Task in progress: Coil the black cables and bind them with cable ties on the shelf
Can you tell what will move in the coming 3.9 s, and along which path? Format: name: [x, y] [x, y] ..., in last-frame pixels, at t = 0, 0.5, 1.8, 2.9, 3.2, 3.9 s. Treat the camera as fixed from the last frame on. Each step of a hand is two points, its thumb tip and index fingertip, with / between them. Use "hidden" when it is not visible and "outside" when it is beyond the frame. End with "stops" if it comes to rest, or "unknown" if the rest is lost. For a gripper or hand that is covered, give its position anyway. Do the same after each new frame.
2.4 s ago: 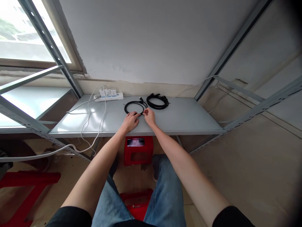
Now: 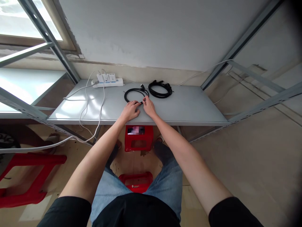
right hand: [143, 101]/[142, 100] [143, 100]/[144, 105] [142, 103]/[143, 107] [145, 101]/[144, 104] stops

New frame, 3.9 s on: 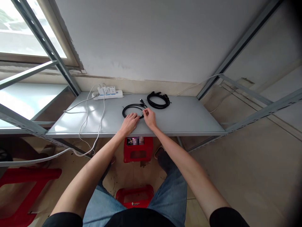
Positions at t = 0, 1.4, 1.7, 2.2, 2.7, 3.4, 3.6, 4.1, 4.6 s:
thin black coiled power cable: [134, 111] [131, 112] [129, 110] [136, 108] stops
black twist tie: [143, 113] [177, 112] stops
black twist tie: [123, 108] [123, 108] [123, 108] [135, 112] [145, 116] stops
left hand: [138, 119]/[140, 119] [138, 119]/[137, 120] [141, 110]/[139, 105] [128, 115]/[133, 113] [140, 115]/[142, 117] [140, 115]/[140, 114] [139, 114]/[139, 114] stops
right hand: [144, 111]/[143, 113] [187, 115]/[185, 114] [186, 116]/[185, 114] [185, 116]/[184, 113] [143, 114]/[145, 117] [143, 115]/[142, 115] [145, 115]/[142, 115] stops

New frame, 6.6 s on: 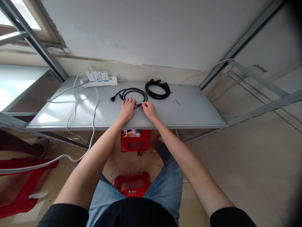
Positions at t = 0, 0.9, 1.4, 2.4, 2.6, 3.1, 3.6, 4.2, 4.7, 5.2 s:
right hand: [142, 102]/[140, 109] [141, 101]/[140, 110] [141, 104]/[140, 110] [145, 106]/[141, 106] [145, 108]/[141, 106] [144, 105]/[142, 106] [140, 106]/[141, 108] [141, 104]/[140, 110] [139, 106]/[140, 110] [143, 106]/[140, 107]

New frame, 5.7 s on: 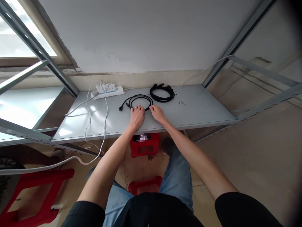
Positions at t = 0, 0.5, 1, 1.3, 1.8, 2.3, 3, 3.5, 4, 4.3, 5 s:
right hand: [150, 107]/[150, 112] [148, 106]/[152, 110] [145, 111]/[149, 112] [146, 113]/[149, 113] [150, 113]/[153, 113] [149, 110]/[150, 112] [150, 110]/[150, 111] [151, 110]/[149, 110] [148, 104]/[151, 111] [146, 112]/[148, 112] [145, 114]/[149, 112]

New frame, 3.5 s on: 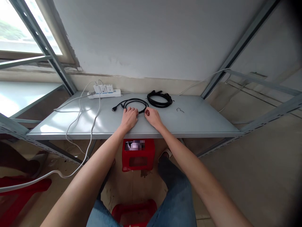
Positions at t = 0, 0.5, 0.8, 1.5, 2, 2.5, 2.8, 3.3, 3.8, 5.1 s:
black twist tie: [144, 112] [144, 113] [142, 115] [142, 116] [144, 114] [145, 114] [146, 114] [146, 115] [156, 109] [180, 110]
right hand: [146, 113]/[143, 114] [144, 107]/[146, 115] [140, 115]/[142, 115] [139, 117]/[144, 115] [144, 114]/[145, 115] [146, 113]/[146, 113] [146, 113]/[147, 114] [148, 110]/[149, 111] [154, 104]/[154, 107] [186, 110]/[186, 109]

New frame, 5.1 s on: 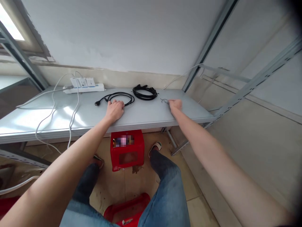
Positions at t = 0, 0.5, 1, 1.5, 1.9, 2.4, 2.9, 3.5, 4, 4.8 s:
thin black coiled power cable: [120, 99] [120, 99] [120, 99] [120, 98] [119, 99] [119, 100] [118, 100] [115, 98] [108, 97] [106, 98]
left hand: [122, 107]/[124, 109] [122, 107]/[124, 108] [125, 106]/[123, 108] [122, 106]/[125, 104] [123, 105]/[125, 106] [125, 108]/[125, 106] [126, 107]/[125, 105] [122, 106]/[123, 107] [112, 103]/[115, 100] [122, 103]/[120, 91]
right hand: [170, 101]/[170, 101] [175, 103]/[174, 100] [175, 103]/[175, 100] [160, 99]/[158, 94] [132, 105]/[125, 98] [134, 104]/[129, 103] [135, 103]/[129, 103] [135, 106]/[129, 95] [136, 105]/[133, 93] [128, 105]/[128, 95]

